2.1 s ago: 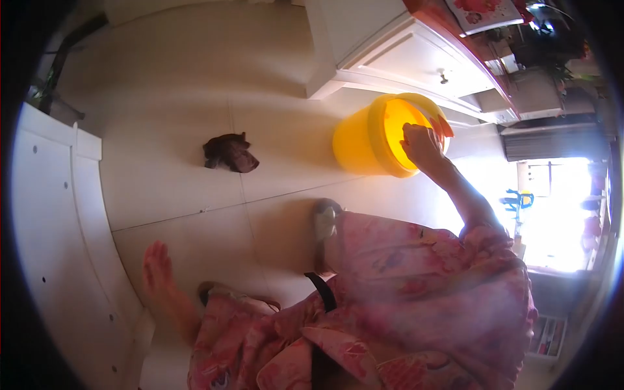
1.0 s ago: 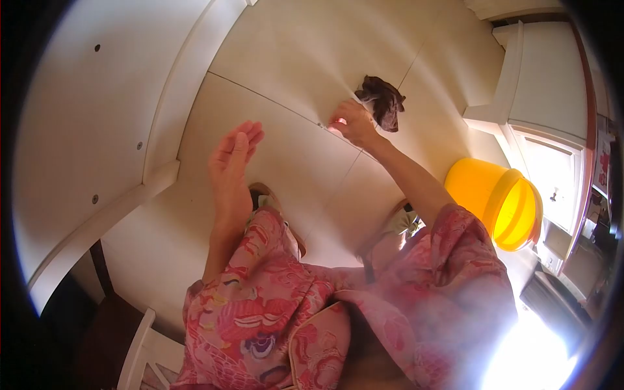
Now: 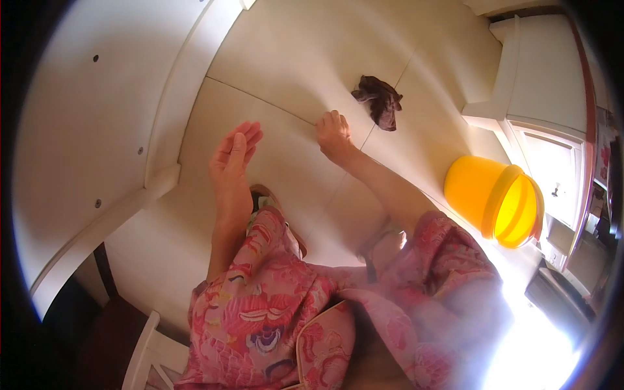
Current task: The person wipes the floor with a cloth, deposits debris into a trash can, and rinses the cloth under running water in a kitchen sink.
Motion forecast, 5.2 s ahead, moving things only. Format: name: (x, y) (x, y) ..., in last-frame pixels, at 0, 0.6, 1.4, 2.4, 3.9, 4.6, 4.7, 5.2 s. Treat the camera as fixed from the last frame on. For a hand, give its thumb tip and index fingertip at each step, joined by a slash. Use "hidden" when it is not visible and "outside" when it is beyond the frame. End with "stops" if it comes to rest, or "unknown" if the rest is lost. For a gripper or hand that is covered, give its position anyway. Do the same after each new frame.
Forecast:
dark brown cloth: (378, 100) (378, 100) (378, 100) (388, 75) (298, 108) (243, 81) (235, 117) (223, 89)
left hand: (238, 134)/(249, 125) (247, 134)/(256, 124) (251, 129)/(259, 123) (257, 133)/(266, 127) (221, 131)/(230, 127) (171, 179)/(176, 178) (152, 213)/(155, 212) (85, 247)/(91, 239)
right hand: (324, 129)/(322, 128) (524, 184)/(522, 186) (493, 181)/(498, 177) (388, 89)/(391, 70) (288, 118)/(283, 104) (238, 92)/(234, 85) (229, 130)/(223, 123) (215, 103)/(209, 95)

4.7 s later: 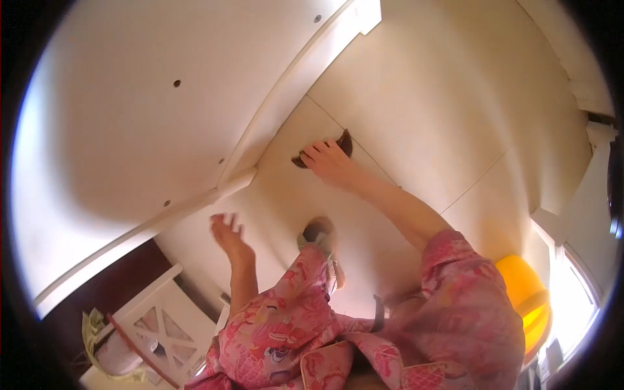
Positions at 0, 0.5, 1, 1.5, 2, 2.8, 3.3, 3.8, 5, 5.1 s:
dark brown cloth: (325, 150) (320, 115) (281, 186) (307, 224) (334, 175) (353, 227) (472, 201) (439, 278) (357, 256) (372, 263)
left hand: (216, 215)/(219, 210) (142, 234)/(148, 222) (143, 238)/(156, 226) (147, 253)/(149, 234) (171, 241)/(174, 218) (226, 281)/(224, 258) (245, 290)/(243, 267) (275, 296)/(277, 273) (272, 292)/(275, 268) (265, 289)/(269, 266)
right hand: (315, 161)/(310, 153) (308, 128)/(304, 117) (281, 207)/(270, 203) (312, 237)/(306, 237) (329, 178)/(322, 172) (345, 231)/(338, 225) (461, 192)/(465, 185) (435, 268)/(441, 265) (355, 257)/(366, 253) (371, 260)/(378, 256)

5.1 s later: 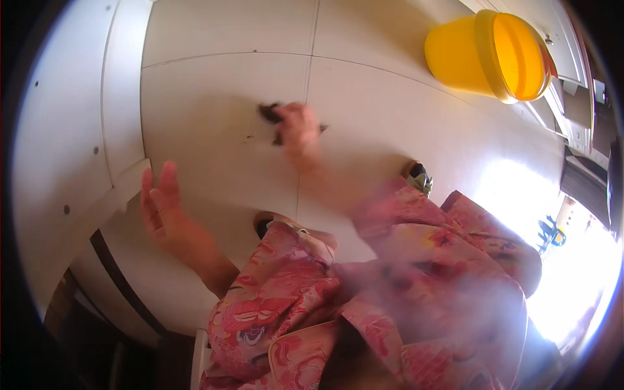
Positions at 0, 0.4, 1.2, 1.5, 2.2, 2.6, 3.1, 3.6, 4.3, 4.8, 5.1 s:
dark brown cloth: (286, 121) (336, 76) (253, 143) (256, 109) (259, 136) (274, 151) (239, 148) (237, 133) (258, 168) (278, 140) (397, 88)
left hand: (149, 192)/(149, 172) (156, 187)/(154, 169) (145, 215)/(142, 198) (205, 166)/(192, 158) (247, 146)/(242, 129) (268, 162)/(258, 149) (233, 157)/(231, 146) (232, 147)/(227, 137) (198, 182)/(198, 177) (192, 190)/(192, 184) (177, 145)/(178, 136)
right hand: (287, 124)/(284, 109) (327, 78)/(329, 62) (251, 159)/(244, 159) (256, 124)/(240, 117) (282, 121)/(268, 116) (300, 153)/(290, 141) (248, 154)/(244, 137) (245, 133)/(233, 121) (270, 175)/(260, 176) (289, 150)/(281, 147) (398, 104)/(386, 84)

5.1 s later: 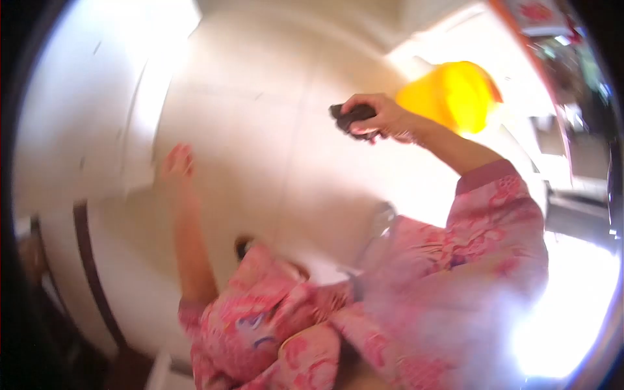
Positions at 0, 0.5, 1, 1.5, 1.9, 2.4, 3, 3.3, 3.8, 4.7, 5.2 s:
dark brown cloth: (354, 119) (476, 92) (468, 84) (479, 92) (479, 91) (483, 89) (484, 87) (452, 87) (288, 150) (289, 221) (300, 204)
left hand: (180, 151)/(182, 146) (390, 72)/(383, 67) (459, 86)/(464, 87) (478, 81)/(478, 78) (478, 83)/(477, 81) (480, 84)/(481, 84) (481, 70)/(481, 65) (434, 76)/(434, 66) (293, 162)/(283, 158) (202, 369)/(177, 359) (194, 387)/(165, 365)
right hand: (354, 131)/(346, 118) (477, 107)/(478, 92) (480, 90)/(482, 80) (467, 101)/(489, 90) (471, 98)/(489, 88) (472, 94)/(488, 88) (473, 97)/(487, 90) (454, 102)/(461, 84) (288, 142)/(277, 135) (289, 231)/(274, 240) (295, 211)/(279, 208)

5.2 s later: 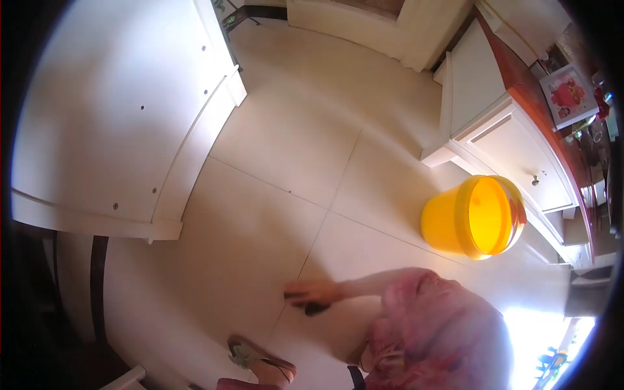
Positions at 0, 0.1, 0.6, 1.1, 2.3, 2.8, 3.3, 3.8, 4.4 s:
dark brown cloth: (310, 302) (307, 320) (249, 284) (317, 279) hidden (109, 350) hidden hidden hidden
right hand: (304, 307)/(290, 302) (299, 322)/(284, 320) (240, 282)/(225, 281) (319, 272)/(304, 271) (314, 322)/(305, 322) (103, 354)/(113, 343) unknown

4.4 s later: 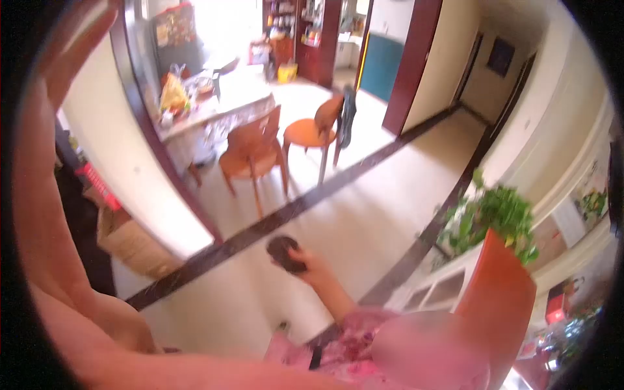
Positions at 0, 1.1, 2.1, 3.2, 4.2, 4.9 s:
dark brown cloth: (286, 253) (400, 104) (369, 58) (340, 36) (354, 34) (339, 29)
right hand: (292, 249)/(280, 241) (404, 102)/(401, 104) (370, 57)/(367, 57) (341, 35)/(339, 36) (355, 33)/(354, 33) (340, 28)/(338, 29)

